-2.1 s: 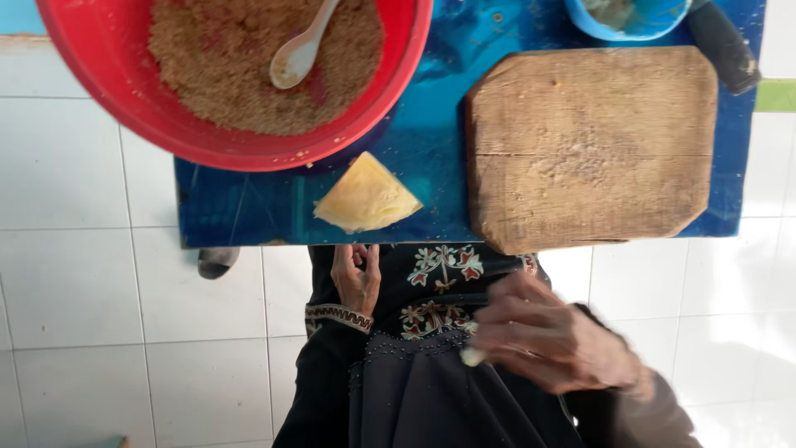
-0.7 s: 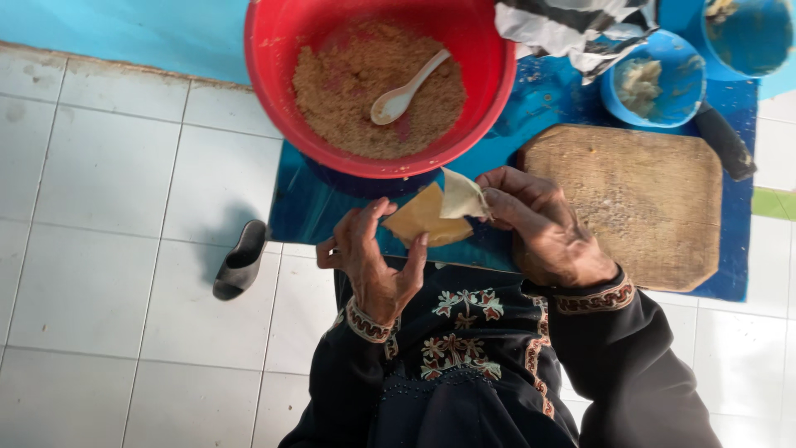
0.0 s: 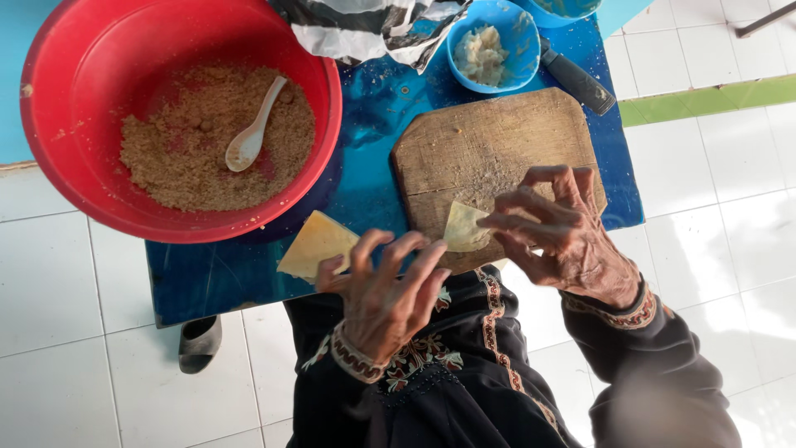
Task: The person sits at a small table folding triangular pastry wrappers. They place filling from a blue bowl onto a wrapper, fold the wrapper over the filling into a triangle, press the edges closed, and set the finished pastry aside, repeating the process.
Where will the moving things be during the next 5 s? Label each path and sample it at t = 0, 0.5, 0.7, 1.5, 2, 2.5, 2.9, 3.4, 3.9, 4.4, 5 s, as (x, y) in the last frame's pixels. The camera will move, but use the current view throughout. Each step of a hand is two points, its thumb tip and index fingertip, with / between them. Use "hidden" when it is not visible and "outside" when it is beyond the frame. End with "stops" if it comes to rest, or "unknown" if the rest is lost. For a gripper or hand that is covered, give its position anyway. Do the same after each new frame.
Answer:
left hand: (443, 270)/(435, 246) (449, 241)/(439, 216) (446, 245)/(430, 215) (446, 241)/(434, 211) (447, 239)/(435, 212) (449, 237)/(439, 203) (446, 238)/(433, 201) (445, 237)/(433, 199) (441, 238)/(438, 226) (440, 243)/(438, 231) (435, 242)/(435, 232)
right hand: (496, 240)/(479, 224) (503, 117)/(499, 85) (486, 116)/(485, 93) (480, 121)/(485, 93) (484, 122)/(477, 97) (483, 125)/(502, 96) (486, 123)/(486, 94) (475, 121)/(485, 96) (471, 229)/(469, 214) (497, 243)/(470, 222) (480, 249)/(458, 221)

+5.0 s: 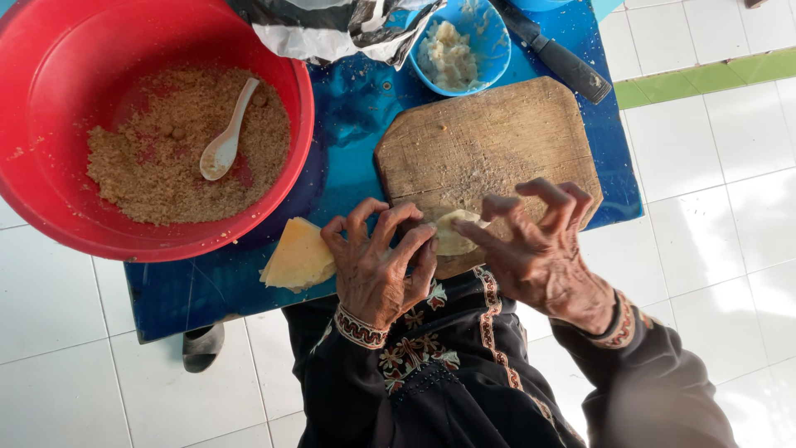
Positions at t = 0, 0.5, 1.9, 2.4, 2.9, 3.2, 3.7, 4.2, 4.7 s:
white plastic spoon: (229, 133) (229, 133) (229, 133) (229, 133) (229, 133) (229, 133) (248, 126) (222, 125) (202, 125)
left hand: (430, 242)/(429, 232) (431, 243)/(429, 231) (438, 254)/(445, 235) (440, 256)/(445, 239) (441, 254)/(444, 241) (445, 246)/(443, 239) (459, 240)/(460, 223) (458, 242)/(459, 222) (454, 241)/(451, 228)
right hand: (477, 247)/(452, 220) (481, 228)/(464, 217) (487, 243)/(453, 216) (483, 234)/(459, 216) (493, 247)/(466, 234) (475, 216)/(460, 202) (264, 109)/(256, 109) (242, 126)/(198, 94) (193, 96)/(208, 87)

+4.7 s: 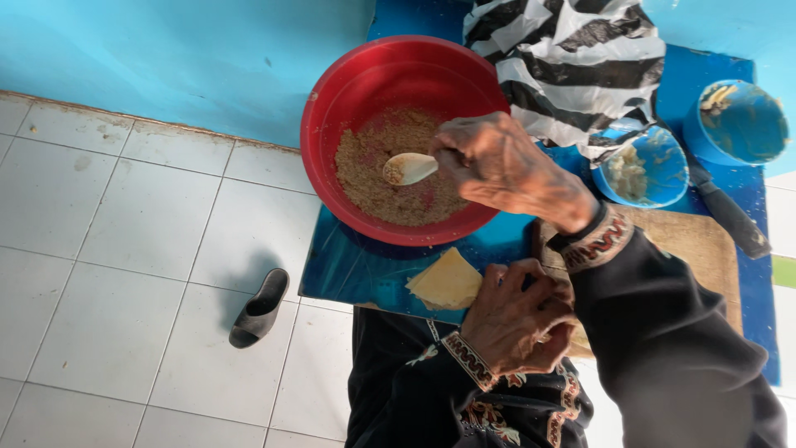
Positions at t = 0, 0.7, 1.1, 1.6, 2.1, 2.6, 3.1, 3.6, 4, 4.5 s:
white plastic spoon: (428, 164) (611, 320) (597, 323) (649, 263) (506, 172) (396, 186) stops
thin triangular pastry wrapper: (589, 331) (589, 331) (589, 331) (589, 331) (589, 331) (581, 330) (578, 331) (572, 332) (569, 332) (565, 330)
left hand: (568, 334)/(569, 321) (551, 324)/(555, 311) (543, 332)/(546, 314) (542, 341)/(543, 323) (542, 331)/(542, 325) (546, 340)/(550, 330) (551, 343)/(551, 333) (547, 348)/(541, 335) (540, 356)/(538, 340) (536, 351)/(534, 341)
right hand: (443, 146)/(457, 144) (633, 331)/(629, 311) (638, 350)/(622, 322) (676, 285)/(677, 281) (563, 217)/(551, 186) (611, 349)/(614, 325) (599, 348)/(604, 333) (598, 343)/(605, 323) (596, 345)/(607, 325) (564, 368)/(562, 358)

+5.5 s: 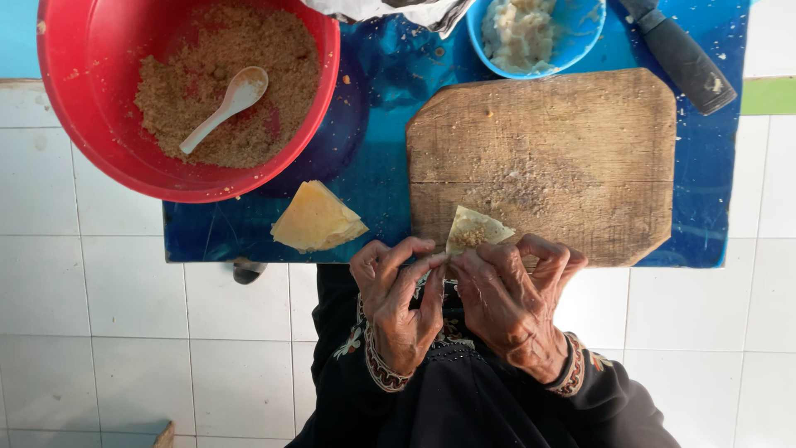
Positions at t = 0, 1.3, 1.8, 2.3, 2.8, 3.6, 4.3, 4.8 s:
thin triangular pastry wrapper: (473, 235) (471, 232) (470, 228) (468, 225) (470, 223) (473, 225) (472, 224) (466, 219)
left hand: (439, 264)/(437, 256) (466, 272)/(467, 254) (467, 265)/(464, 243) (463, 253)/(461, 233) (458, 259)/(462, 231) (464, 253)/(472, 233) (457, 242)/(464, 221) (459, 234)/(455, 203)
right hand: (463, 277)/(462, 259) (505, 267)/(485, 240) (484, 255)/(488, 238) (479, 244)/(479, 229) (489, 262)/(479, 225) (480, 245)/(484, 230) (478, 238)/(484, 218) (481, 251)/(473, 212)

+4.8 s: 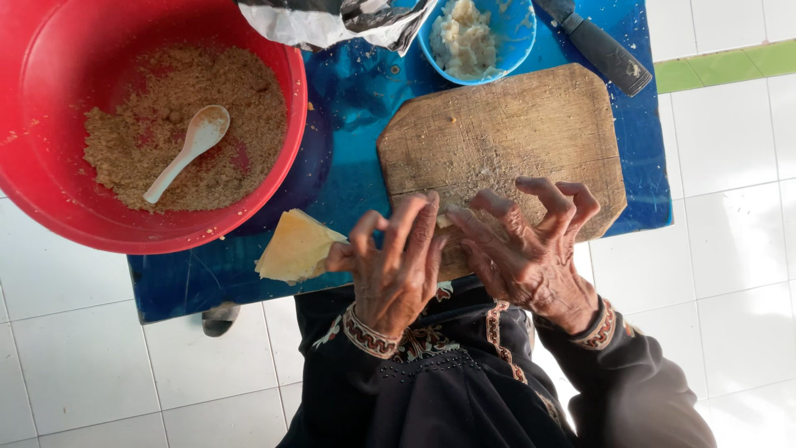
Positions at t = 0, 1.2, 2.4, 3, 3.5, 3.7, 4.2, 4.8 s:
thin triangular pastry wrapper: (444, 220) (422, 202) hidden hidden hidden hidden hidden hidden
thin triangular pastry wrapper: hidden hidden (299, 236) (289, 236) (318, 218) (405, 162) (454, 198) (447, 205)
left hand: (440, 236)/(432, 206) (406, 236)/(393, 196) (318, 274)/(249, 250) (319, 249)/(261, 227) (320, 253)/(252, 223) (326, 270)/(253, 238) (446, 235)/(437, 207) (444, 251)/(426, 214)
right hand: (465, 248)/(451, 212) (440, 217)/(429, 184) (389, 243)/(380, 229) (327, 263)/(306, 248) (347, 213)/(339, 206) (438, 175)/(439, 166) (499, 181)/(487, 143) (488, 72)/(471, 43)

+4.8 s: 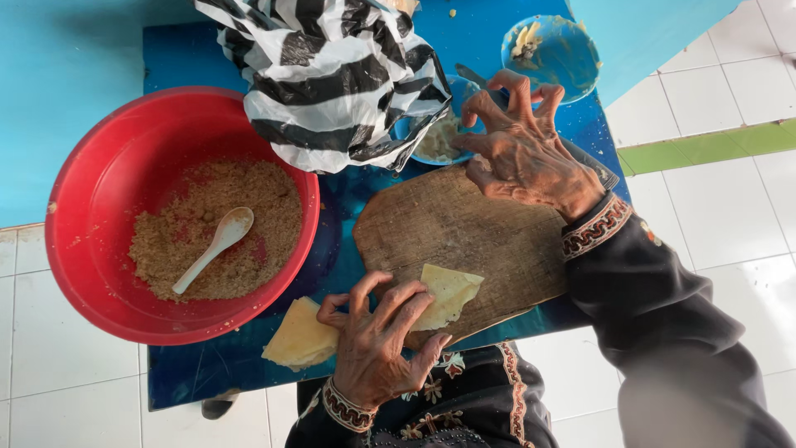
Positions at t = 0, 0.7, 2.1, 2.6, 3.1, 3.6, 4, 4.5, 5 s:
white plastic spoon: (215, 248) (215, 248) (215, 248) (215, 248) (215, 248) (215, 248) (215, 248) (214, 251) (212, 217)
left hand: (444, 337)/(426, 301) (436, 329)/(419, 295) (439, 338)/(429, 313) (439, 337)/(429, 315) (435, 334)/(428, 315) (436, 334)/(429, 316) (430, 313)/(426, 307) (434, 309)/(431, 286) (444, 306)/(440, 287)
right hand: (477, 175)/(461, 153) (464, 170)/(443, 154) (461, 290)/(440, 272) (484, 288)/(463, 278) (484, 164)/(470, 160) (479, 293)/(443, 290) (476, 295)/(454, 289) (248, 256)/(211, 251) (205, 203)/(197, 185)

